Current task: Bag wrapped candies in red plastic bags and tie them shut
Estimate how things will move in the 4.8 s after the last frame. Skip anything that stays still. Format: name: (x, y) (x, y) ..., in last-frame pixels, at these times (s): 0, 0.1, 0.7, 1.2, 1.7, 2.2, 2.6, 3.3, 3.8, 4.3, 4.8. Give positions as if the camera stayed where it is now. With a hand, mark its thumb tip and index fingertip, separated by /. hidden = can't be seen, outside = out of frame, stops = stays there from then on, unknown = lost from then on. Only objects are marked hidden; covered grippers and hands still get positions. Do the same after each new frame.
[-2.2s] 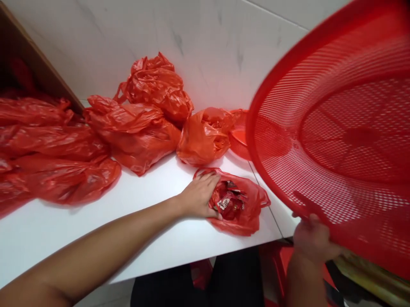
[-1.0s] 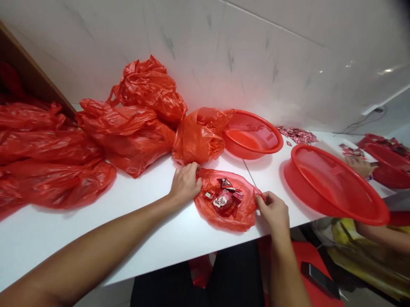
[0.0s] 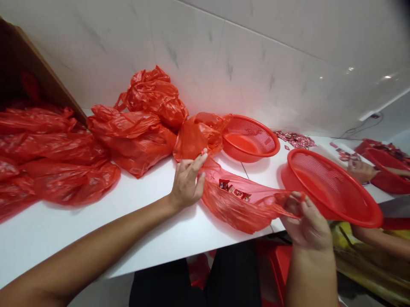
red plastic bag: (240, 205) (243, 202) (217, 179) (202, 179) (206, 171) (202, 178) (205, 172) (201, 157) (199, 194) outside outside
left hand: (204, 172)/(207, 153) (205, 167)/(209, 145) (203, 123)/(217, 114) (201, 129)/(218, 122) (208, 144)/(209, 132) (209, 140)/(218, 130) (216, 140)/(220, 133) (187, 117)/(180, 105) (215, 177)/(220, 169) outside (218, 153)/(222, 130)
right hand: (300, 202)/(297, 196) (310, 200)/(308, 194) (225, 150)/(222, 122) (190, 142)/(196, 150) (210, 118)/(208, 139) (220, 144)/(209, 144) (219, 137)/(199, 129) (238, 131)/(215, 139) (248, 134)/(218, 147) (305, 109)/(268, 109) (242, 128)/(233, 128)

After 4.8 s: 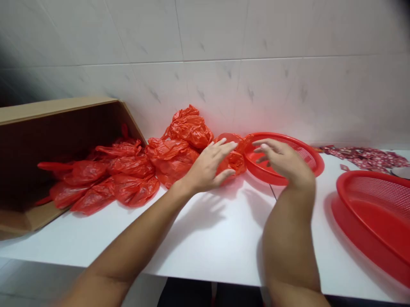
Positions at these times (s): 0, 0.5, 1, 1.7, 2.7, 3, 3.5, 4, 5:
red plastic bag: hidden (224, 162) (223, 160) (277, 159) (228, 190) (208, 189) (211, 186) (216, 185) (207, 200)
left hand: (232, 173)/(235, 151) (217, 192)/(221, 184) (213, 187)/(215, 183) (233, 190)/(233, 176) (207, 192)/(211, 175) (194, 182)/(193, 171) (204, 198)/(212, 190) (203, 189)/(200, 192) (212, 216)/(212, 198)
right hand: (260, 148)/(252, 147) (229, 170)/(229, 170) (241, 137)/(241, 141) (348, 121)/(326, 125) (250, 149)/(261, 164) (240, 169)/(248, 167) (229, 187)/(229, 196) (240, 182)/(246, 194) (225, 201)/(218, 203)

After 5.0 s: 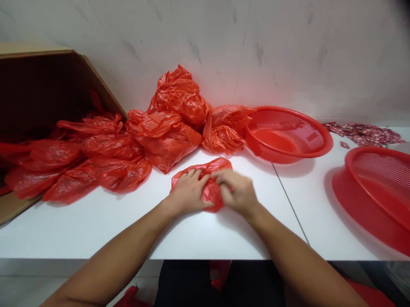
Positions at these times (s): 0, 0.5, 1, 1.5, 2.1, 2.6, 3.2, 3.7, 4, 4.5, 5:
large red plastic colander basket: (381, 194) (381, 194) (381, 194) outside outside outside outside outside outside outside outside
red plastic bag: (206, 182) (212, 182) (226, 186) (235, 189) (235, 189) (235, 189) (224, 199) (226, 196) (229, 198) (238, 200) (238, 200)
bunch of wrapped candies: hidden hidden hidden hidden hidden hidden hidden hidden (391, 190) (391, 190) outside
left hand: (210, 198)/(209, 179) (213, 201)/(212, 177) (209, 202)/(217, 175) (215, 200)/(224, 173) (215, 201)/(224, 177) (213, 202)/(223, 179) (210, 219)/(224, 189) (211, 197)/(209, 193) (212, 209)/(222, 184) (213, 218)/(222, 189) (214, 211)/(223, 187)
right hand: (227, 182)/(219, 185) (210, 194)/(216, 170) (321, 183)/(329, 172) outside/(407, 238) outside/(394, 221) (402, 216)/(364, 205) (232, 224)/(227, 181) (241, 206)/(242, 196) (234, 221)/(237, 184) (365, 213)/(367, 225) (398, 228)/(392, 218)

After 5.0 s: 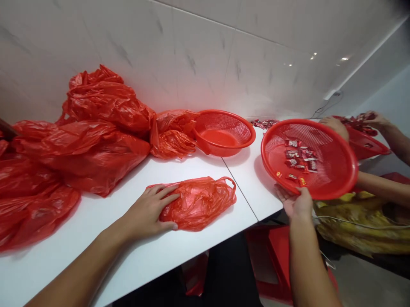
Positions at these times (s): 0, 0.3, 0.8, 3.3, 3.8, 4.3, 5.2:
large red plastic colander basket: (308, 160) (312, 160) (315, 127) (289, 165) stops
red plastic bag: (195, 203) (195, 203) (195, 203) (184, 209) (185, 207) (139, 167) (168, 162)
bunch of wrapped candies: (300, 159) (297, 173) (285, 159) (182, 204) (178, 206) hidden hidden
left hand: (175, 224)/(182, 195) (177, 223)/(181, 195) (174, 228)/(182, 197) (147, 190)/(144, 183) (142, 189)/(140, 179) (65, 85)/(39, 61) (150, 120)/(152, 114)
right hand: (296, 186)/(293, 181) (290, 192)/(296, 189) (289, 188)/(297, 186) (278, 185)/(270, 181) (222, 180)/(226, 186) (214, 95)/(207, 103) unknown

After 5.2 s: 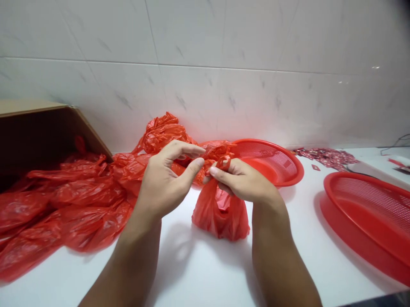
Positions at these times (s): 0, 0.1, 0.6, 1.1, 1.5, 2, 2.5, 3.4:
red plastic bag: (220, 210) (221, 208) (220, 207) (219, 209) (218, 210) (216, 212) (216, 211) (211, 188)
left hand: (206, 163)/(208, 157) (212, 169)/(212, 163) (217, 180)/(215, 171) (222, 183)/(232, 177) (217, 180)/(229, 175) (215, 183)/(227, 176) (216, 182)/(216, 181) (183, 172)/(182, 172)

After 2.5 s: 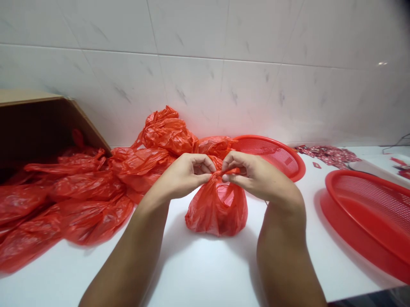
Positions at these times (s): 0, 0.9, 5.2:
red plastic bag: (217, 207) (211, 184) (32, 176)
left hand: (216, 178)/(217, 176) (182, 167)/(182, 167) unknown
right hand: (226, 178)/(222, 175) (249, 172)/(258, 176) (217, 217)/(210, 155)

